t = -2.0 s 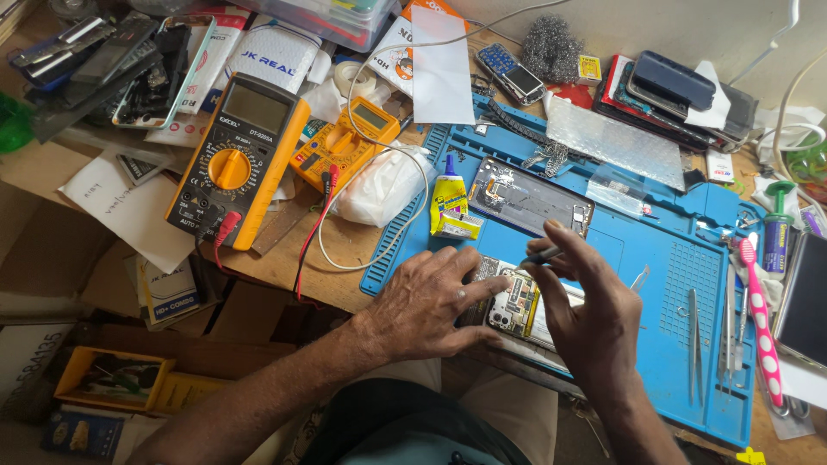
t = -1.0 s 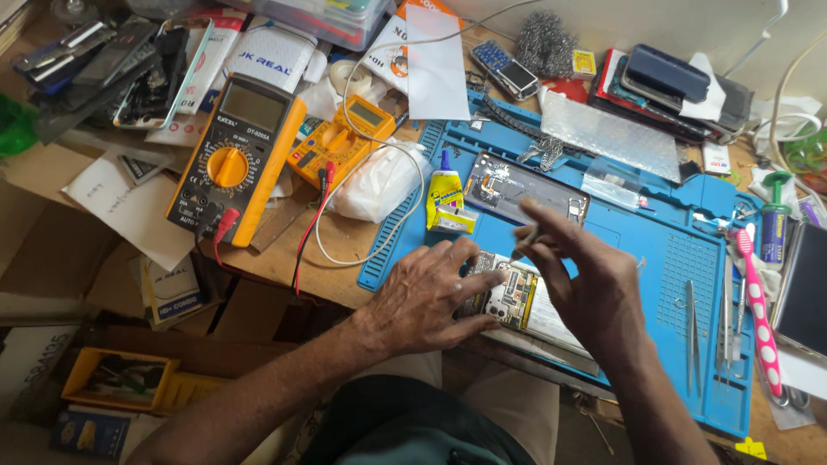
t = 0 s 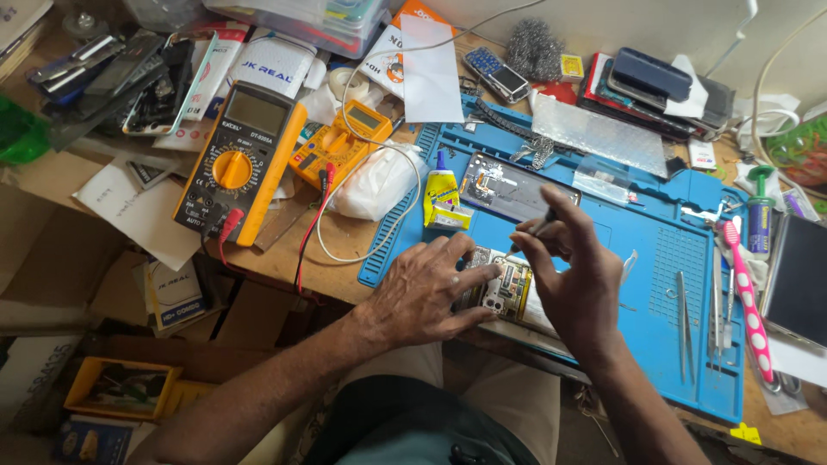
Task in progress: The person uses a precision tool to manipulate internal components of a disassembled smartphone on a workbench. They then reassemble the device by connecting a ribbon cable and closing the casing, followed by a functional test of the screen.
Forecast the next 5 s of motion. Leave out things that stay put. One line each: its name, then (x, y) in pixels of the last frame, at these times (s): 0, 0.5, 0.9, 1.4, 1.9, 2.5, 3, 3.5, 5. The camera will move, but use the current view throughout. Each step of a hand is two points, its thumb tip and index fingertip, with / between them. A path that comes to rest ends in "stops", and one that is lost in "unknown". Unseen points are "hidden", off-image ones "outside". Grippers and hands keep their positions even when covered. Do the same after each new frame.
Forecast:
black precision screwdriver: (532, 232) (675, 267) (683, 277) (693, 290) stops
smartphone body with exposed battery: (527, 296) (548, 313) (558, 319) (569, 291) (531, 291) (529, 292) (528, 292) (516, 301) (512, 301)
left hand: (491, 321)/(497, 272) (493, 326)/(516, 257) (502, 328)/(528, 258) (546, 274)/(535, 208) (545, 282)/(543, 233) (545, 287)/(543, 241) (542, 287)/(540, 240) (552, 271)/(538, 261) (550, 270)/(537, 263)
right hand: (519, 239)/(554, 189) (676, 237)/(696, 220) (627, 270)/(629, 254) (598, 283)/(575, 281) (588, 273)/(576, 266) (578, 273)/(572, 266) (576, 271)/(568, 263) (561, 275)/(554, 267) (558, 275)/(551, 270)

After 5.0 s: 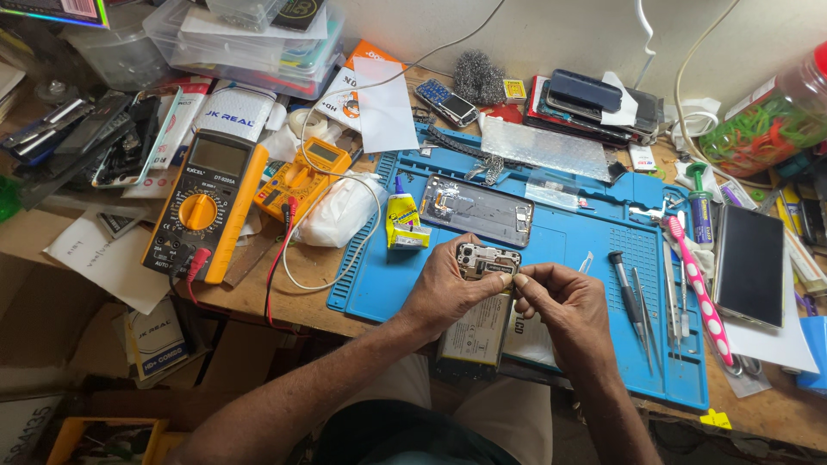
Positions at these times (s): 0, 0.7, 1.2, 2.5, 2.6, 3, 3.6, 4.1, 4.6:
smartphone body with exposed battery: (477, 310) (479, 308) (496, 305) (525, 273) stops
left hand: (507, 277)/(495, 272) (505, 267)/(497, 259) (497, 284)/(505, 272) (550, 329)/(513, 219) stops
right hand: (518, 282)/(513, 278) (522, 281)/(514, 273) (528, 306)/(519, 294) (564, 278)/(550, 267) (562, 280)/(549, 268) (558, 279)/(547, 272) (563, 281)/(550, 272) stops

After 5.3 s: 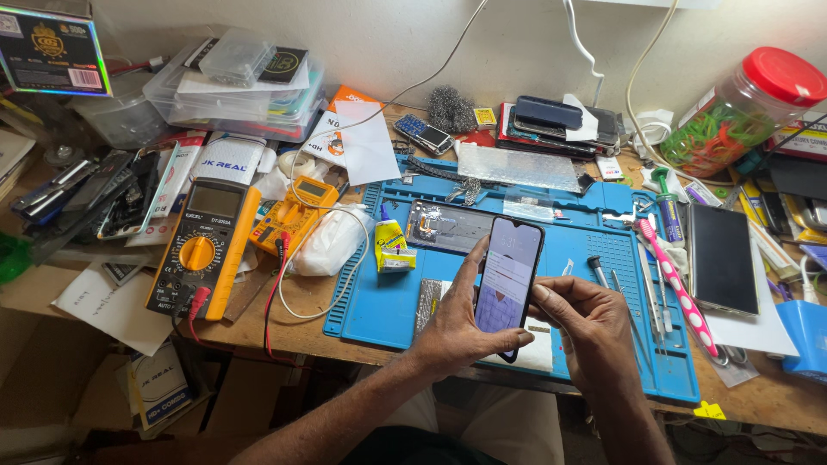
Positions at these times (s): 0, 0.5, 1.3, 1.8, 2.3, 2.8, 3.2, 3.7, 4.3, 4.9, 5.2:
smartphone body with exposed battery: (508, 287) (509, 287) (507, 288) (512, 287) (540, 277) (492, 317) (479, 322) stops
blue phone back cover: (460, 227) (460, 227) (460, 227) (460, 227) (460, 227) (460, 227) (450, 228) (454, 231) (454, 235) (416, 223) (416, 223)
small SIM card tray: hidden hidden hidden hidden hidden (489, 230) (489, 230) (486, 228) (480, 228) (500, 215) (508, 235)
left hand: (525, 340)/(486, 236) (527, 339)/(485, 238) (515, 315)/(480, 240) (469, 263)/(469, 227) (450, 251)/(439, 184) (386, 293)/(381, 255) (422, 253)/(426, 219) (433, 251)/(439, 206) (444, 257)/(450, 217) (490, 237)/(486, 223) (504, 225)/(506, 227)
right hand: (541, 293)/(529, 286) (544, 292)/(533, 285) (543, 306)/(537, 284) (535, 317)/(540, 280) (565, 304)/(567, 265) (517, 357)/(496, 333) (511, 254)/(505, 240) (496, 250)/(497, 228) (493, 232)/(491, 221) (514, 219)/(514, 219) (521, 241)/(519, 233)

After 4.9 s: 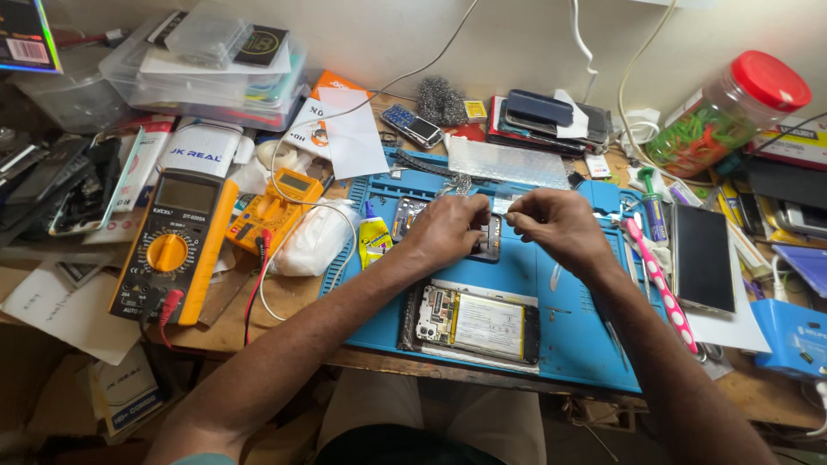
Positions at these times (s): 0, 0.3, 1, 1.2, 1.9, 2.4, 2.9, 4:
blue phone back cover: (416, 220) (416, 220) (416, 220) (416, 220) (416, 220) (450, 237) (457, 233) (409, 303)
small SIM card tray: (504, 216) (514, 238) (513, 247) (509, 248) (499, 242) hidden hidden (523, 262)
left hand: (487, 236)/(483, 222) (504, 224)/(505, 227) (509, 237)/(513, 235) (507, 240)/(513, 231) (495, 232)/(501, 222) (409, 252)/(415, 198) (404, 228)/(392, 154) (338, 266)/(362, 227)
right hand: (511, 219)/(511, 218) (520, 241)/(517, 233) (517, 245)/(517, 213) (518, 245)/(517, 215) (507, 243)/(505, 217) (522, 255)/(523, 234) (508, 253)/(511, 247) (458, 300)/(448, 288)

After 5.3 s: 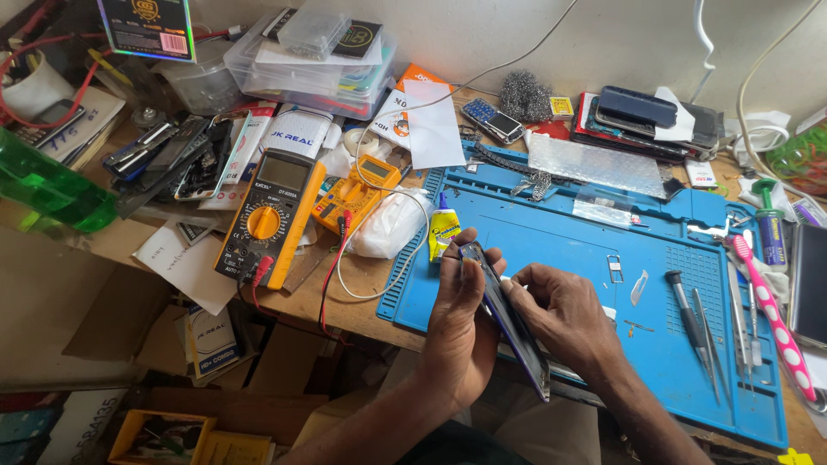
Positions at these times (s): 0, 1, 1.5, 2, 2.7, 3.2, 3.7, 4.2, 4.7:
smartphone body with exposed battery: hidden (543, 326) (562, 283) (494, 308) (546, 288) (523, 298) (504, 311) (482, 311) (538, 325)
blue phone back cover: (507, 319) (435, 297) (435, 307) (468, 334) (482, 315) (490, 318) (495, 328) (456, 256) (538, 296)
left hand: (467, 265)/(470, 236) (370, 259)/(387, 227) (368, 267)/(393, 232) (403, 274)/(449, 238) (417, 271)/(447, 245) (435, 261)/(465, 252) (438, 265)/(471, 257) (455, 279)/(470, 250) (507, 299)/(516, 264)
right hand: (508, 286)/(513, 295) (564, 373)/(555, 310) (587, 307)/(587, 276) (527, 300)/(511, 273) (559, 355)/(573, 305) (541, 337)/(539, 295) (525, 340)/(518, 292) (498, 368)/(501, 298) (576, 340)/(574, 312)

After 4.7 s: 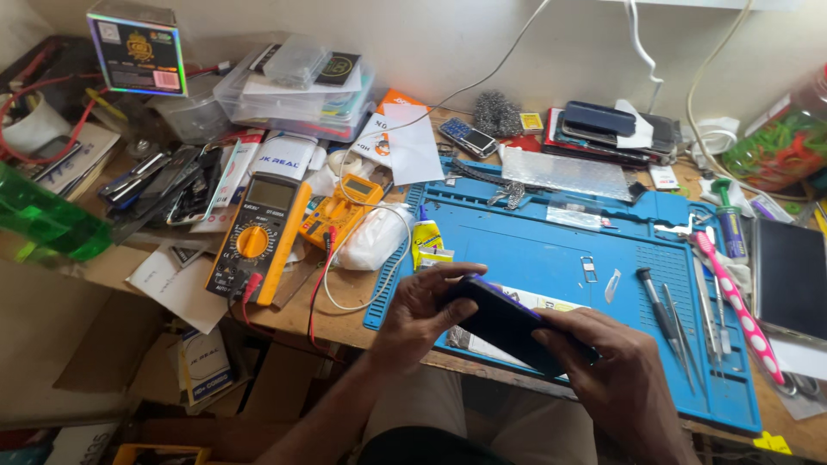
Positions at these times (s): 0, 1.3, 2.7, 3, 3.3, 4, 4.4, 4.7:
smartphone body with exposed battery: (507, 325) (509, 309) (549, 304) (557, 295) (554, 301) (514, 297) (528, 298) (534, 302)
blue phone back cover: (504, 298) (509, 303) (549, 293) (557, 291) (555, 281) (520, 288) (530, 292) (536, 295)
left hand: (476, 303)/(483, 270) (496, 309)/(505, 297) (509, 306)/(515, 287) (526, 306)/(536, 285) (541, 296)/(547, 268) (501, 294)/(515, 282) (497, 294)/(510, 283) (493, 293)/(504, 282)
right hand: (544, 339)/(541, 314) (546, 328)/(532, 308) (580, 316)/(589, 290) (578, 318)/(583, 284) (583, 304)/(585, 282) (545, 306)/(536, 290) (556, 318)/(556, 295) (575, 324)/(573, 300)

